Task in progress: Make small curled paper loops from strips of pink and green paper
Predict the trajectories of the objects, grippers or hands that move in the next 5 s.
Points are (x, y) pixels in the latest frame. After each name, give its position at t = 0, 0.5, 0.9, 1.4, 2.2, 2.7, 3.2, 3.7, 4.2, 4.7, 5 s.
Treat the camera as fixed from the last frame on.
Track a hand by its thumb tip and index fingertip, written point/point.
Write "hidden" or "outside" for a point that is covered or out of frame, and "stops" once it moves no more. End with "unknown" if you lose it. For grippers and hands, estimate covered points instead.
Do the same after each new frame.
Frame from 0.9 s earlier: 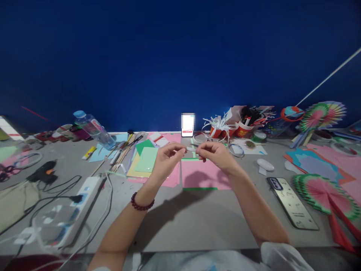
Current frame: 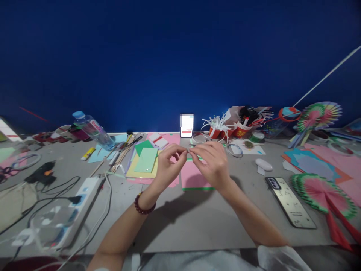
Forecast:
green adhesive paper strip: (188, 151) (190, 152) (191, 153) (190, 153) (181, 139) (169, 137) (178, 144) (195, 174) (200, 185) (210, 184) (219, 188)
white tape backing strip: hidden hidden hidden hidden (196, 140) (227, 119) (221, 120) hidden hidden hidden hidden
left hand: (186, 151)/(188, 156) (187, 156)/(191, 157) (187, 156)/(191, 157) (187, 156)/(190, 157) (172, 143)/(172, 145) (166, 139)/(167, 143) (175, 144)/(176, 148) (193, 170)/(195, 175) (196, 182)/(200, 186) (198, 183)/(205, 183) (209, 193)/(213, 189)
right hand: (193, 153)/(187, 152) (193, 153)/(188, 154) (195, 152)/(188, 154) (194, 152)/(188, 154) (202, 138)/(205, 141) (229, 120)/(227, 119) (222, 124)/(219, 121) (193, 168)/(190, 183) (204, 186)/(200, 190) (213, 185)/(217, 187) (225, 190)/(230, 190)

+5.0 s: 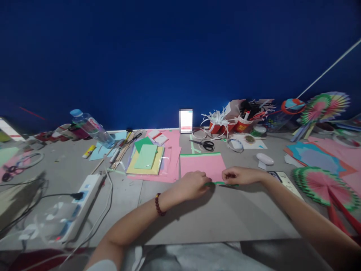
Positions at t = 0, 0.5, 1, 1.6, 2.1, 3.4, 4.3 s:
pink paper sheet with green borders: (204, 166) (204, 166) (204, 166) (203, 167) (204, 179) (200, 176) (202, 160)
green adhesive paper strip: (219, 183) (226, 181) (226, 181) (220, 187) (203, 189) (214, 175) (197, 169)
left hand: (209, 188)/(212, 184) (218, 179)/(219, 180) (216, 180)/(222, 180) (213, 184)/(221, 183) (204, 182)/(213, 179) (189, 159)/(187, 155) (185, 187)/(186, 187)
right hand: (225, 184)/(230, 184) (222, 183)/(225, 182) (229, 180)/(224, 177) (226, 182)/(215, 177) (212, 193)/(204, 194) (211, 184)/(209, 179) (193, 174)/(195, 172)

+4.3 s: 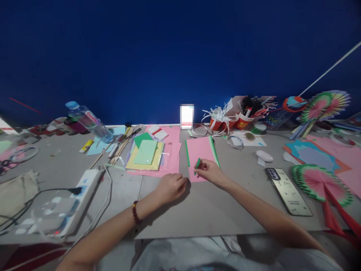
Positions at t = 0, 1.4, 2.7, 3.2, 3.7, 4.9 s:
green adhesive paper strip: (197, 165) (192, 172) stops
right hand: (193, 170)/(195, 168) (191, 177)/(193, 175) (190, 178)/(191, 173) (191, 178)/(191, 173) (189, 176)/(191, 176) (189, 166)/(188, 165)

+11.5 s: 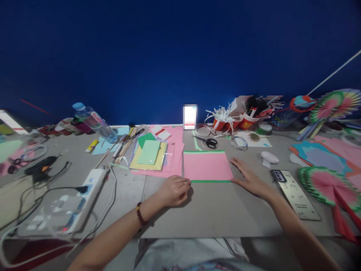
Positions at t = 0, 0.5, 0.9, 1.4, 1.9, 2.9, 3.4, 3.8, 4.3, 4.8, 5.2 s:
black-handled scissors: (209, 142) (209, 142) (209, 142) (209, 142) (209, 142) (208, 141) (207, 140) (206, 138) (229, 142) (230, 145) (230, 148)
pale green paper strip: (196, 143) (196, 143) (196, 143) (194, 140) (193, 136) (186, 143) (174, 144) (182, 149) (180, 146) stops
left hand: (186, 192)/(191, 190) (182, 190)/(186, 188) (185, 191)/(189, 189) (185, 191)/(189, 189) (186, 190)/(189, 189) (187, 146)/(187, 149) (176, 143)/(174, 148) (179, 150)/(173, 154) (184, 147)/(182, 145) stops
right hand: (231, 178)/(230, 161) (235, 157)/(227, 154) (207, 139)/(203, 138) (193, 144)/(194, 140) (194, 140)/(193, 140) (192, 136)/(191, 132) (205, 135)/(205, 132) (206, 144)/(206, 139) (230, 148)/(229, 146) unknown

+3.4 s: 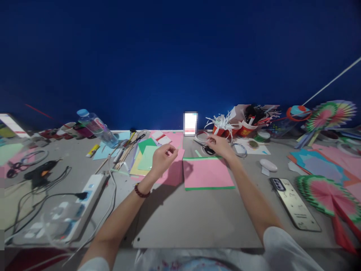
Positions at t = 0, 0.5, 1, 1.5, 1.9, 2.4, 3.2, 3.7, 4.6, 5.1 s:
black-handled scissors: (208, 149) (206, 146) (229, 151) (229, 154) (230, 158) stops
white double-sided tape roll: (202, 138) (202, 138) (202, 138) (202, 138) (202, 138) (209, 148) (191, 147) (197, 147) (191, 159) (188, 170)
pale green paper strip: (175, 151) (183, 156) (181, 153) (181, 153) (180, 153) (174, 154) (176, 156) (173, 160) hidden hidden
short pale green paper scrap: (198, 154) (198, 154) (198, 154) (198, 154) (198, 154) (198, 154) (192, 175) hidden hidden hidden
left hand: (177, 150)/(175, 154) (180, 157)/(174, 161) (185, 155)/(183, 152) (185, 154)/(184, 152) (184, 154)/(183, 151) (183, 153)/(180, 149) (186, 158)/(183, 153) (188, 160)/(187, 155) (189, 168)/(184, 172) (183, 166)/(179, 169)
right hand: (206, 142)/(206, 139) (206, 151)/(206, 146) (230, 155)/(229, 153) unknown

